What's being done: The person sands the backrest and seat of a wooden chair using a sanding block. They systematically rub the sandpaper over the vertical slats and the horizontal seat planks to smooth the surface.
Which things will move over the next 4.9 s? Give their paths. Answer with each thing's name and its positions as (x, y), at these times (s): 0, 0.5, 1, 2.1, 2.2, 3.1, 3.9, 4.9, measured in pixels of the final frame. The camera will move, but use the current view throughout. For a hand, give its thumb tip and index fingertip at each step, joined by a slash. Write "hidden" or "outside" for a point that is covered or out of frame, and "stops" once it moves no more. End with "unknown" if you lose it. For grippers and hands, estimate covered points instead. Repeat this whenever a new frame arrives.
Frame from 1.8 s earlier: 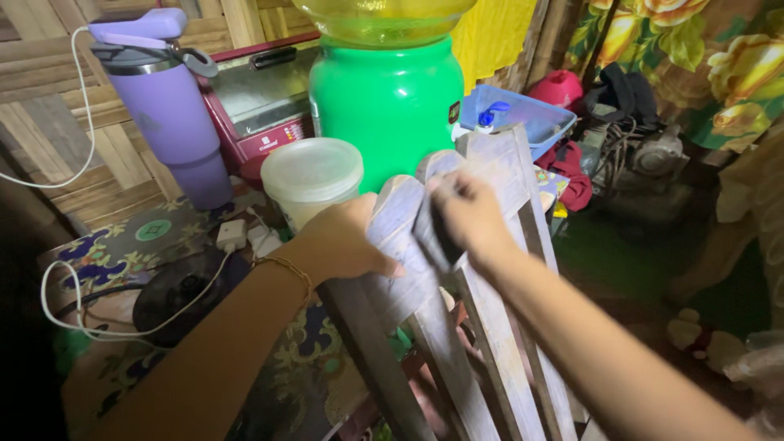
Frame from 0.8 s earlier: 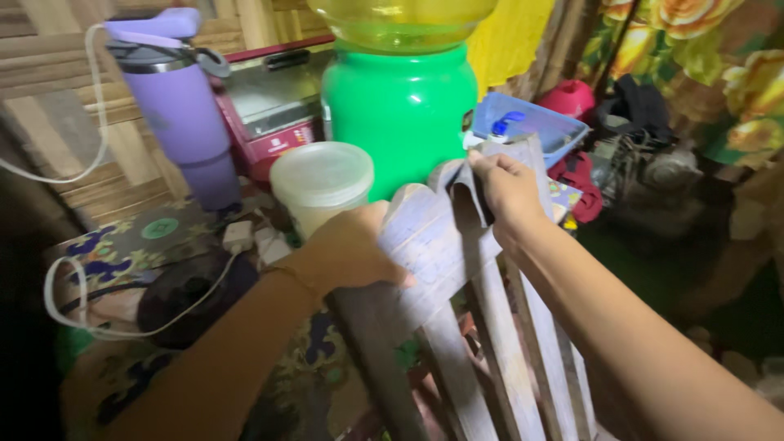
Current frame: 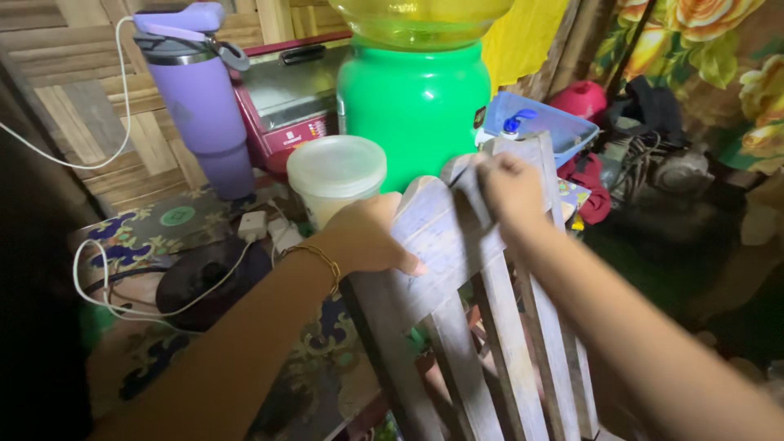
folded sandpaper: (473, 191) (443, 200) (446, 198) (469, 171) (466, 173) (490, 181) (491, 238) (532, 319)
left hand: (419, 273)/(395, 224) (412, 274)/(395, 229) (409, 274)/(395, 228) (411, 273)/(392, 224) (413, 264)/(391, 219) (472, 195)/(477, 190) (472, 255)/(484, 223) (517, 364)/(533, 330)
right hand: (483, 165)/(478, 174) (447, 170)/(449, 194) (454, 170)/(452, 189) (474, 143)/(477, 166) (467, 145)/(463, 160) (542, 199)/(501, 202) (509, 287)/(508, 250) (525, 369)/(540, 336)

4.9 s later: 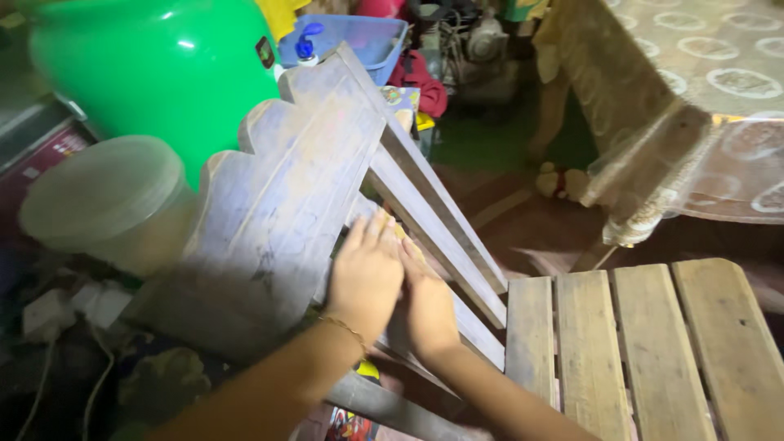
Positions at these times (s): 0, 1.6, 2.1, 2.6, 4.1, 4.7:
folded sandpaper: (387, 225) (674, 329) (769, 337) (644, 352) (605, 396) (606, 399)
left hand: (395, 269)/(394, 234) (583, 111)/(590, 87) (642, 300)/(636, 245) (608, 344)/(606, 308) (576, 354)/(568, 335) (574, 303)/(577, 288)
right hand: (402, 269)/(400, 235) (687, 350)/(666, 303) (775, 370)/(772, 324) (677, 384)/(652, 350) (632, 415)/(607, 392) (638, 422)/(613, 400)

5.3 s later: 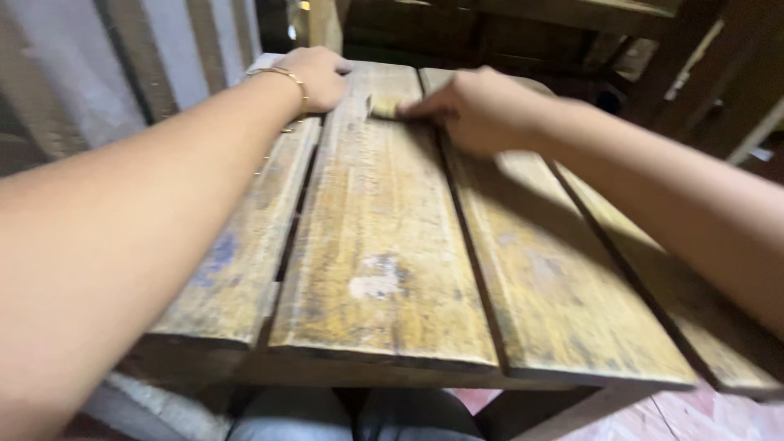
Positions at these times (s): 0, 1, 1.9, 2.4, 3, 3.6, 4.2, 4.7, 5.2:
folded sandpaper: (392, 109) (362, 112) (420, 151) (421, 158) (441, 100) (447, 204) (450, 91) (519, 204) (418, 97)
left hand: (338, 80)/(350, 69) (362, 123)/(354, 111) (386, 153)/(367, 164) (384, 174)/(364, 185) (402, 108)/(401, 99) (393, 214)/(383, 226) (424, 100)/(414, 93) (461, 208)/(453, 215) (396, 104)/(379, 103)
right hand: (449, 119)/(403, 115) (365, 123)/(361, 103) (444, 107)/(431, 104) (447, 113)/(431, 105) (540, 70)/(521, 64) (523, 84)/(502, 85) (527, 88)/(504, 89) (462, 129)/(449, 105) (484, 172)/(459, 143)

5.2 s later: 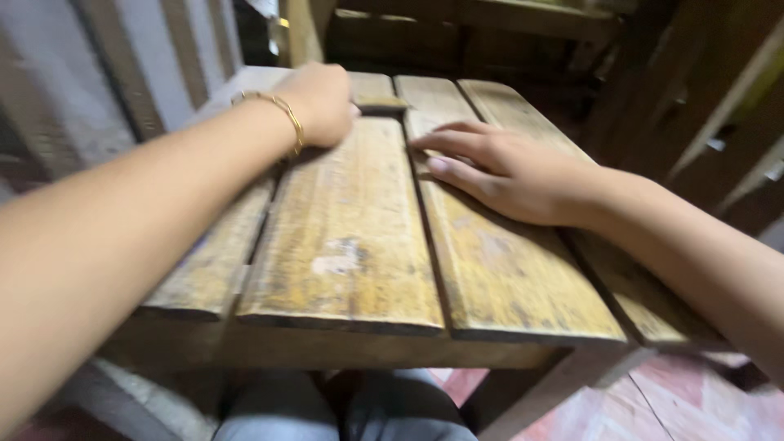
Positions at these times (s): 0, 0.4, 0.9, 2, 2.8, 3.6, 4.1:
folded sandpaper: (377, 105) (356, 169) (387, 98) (376, 94) (290, 172) (202, 173) (176, 186)
left hand: (356, 113)/(341, 113) (316, 190)/(304, 204) (364, 107)/(354, 109) (343, 106)/(336, 105) (266, 177)/(262, 195) (173, 215)/(167, 221) (179, 235)/(168, 236)
right hand: (430, 170)/(410, 145) (436, 160)/(421, 150) (450, 165)/(434, 149) (450, 175)/(439, 161) (296, 191)/(285, 167) (227, 188)/(204, 175) (225, 203)/(194, 185)

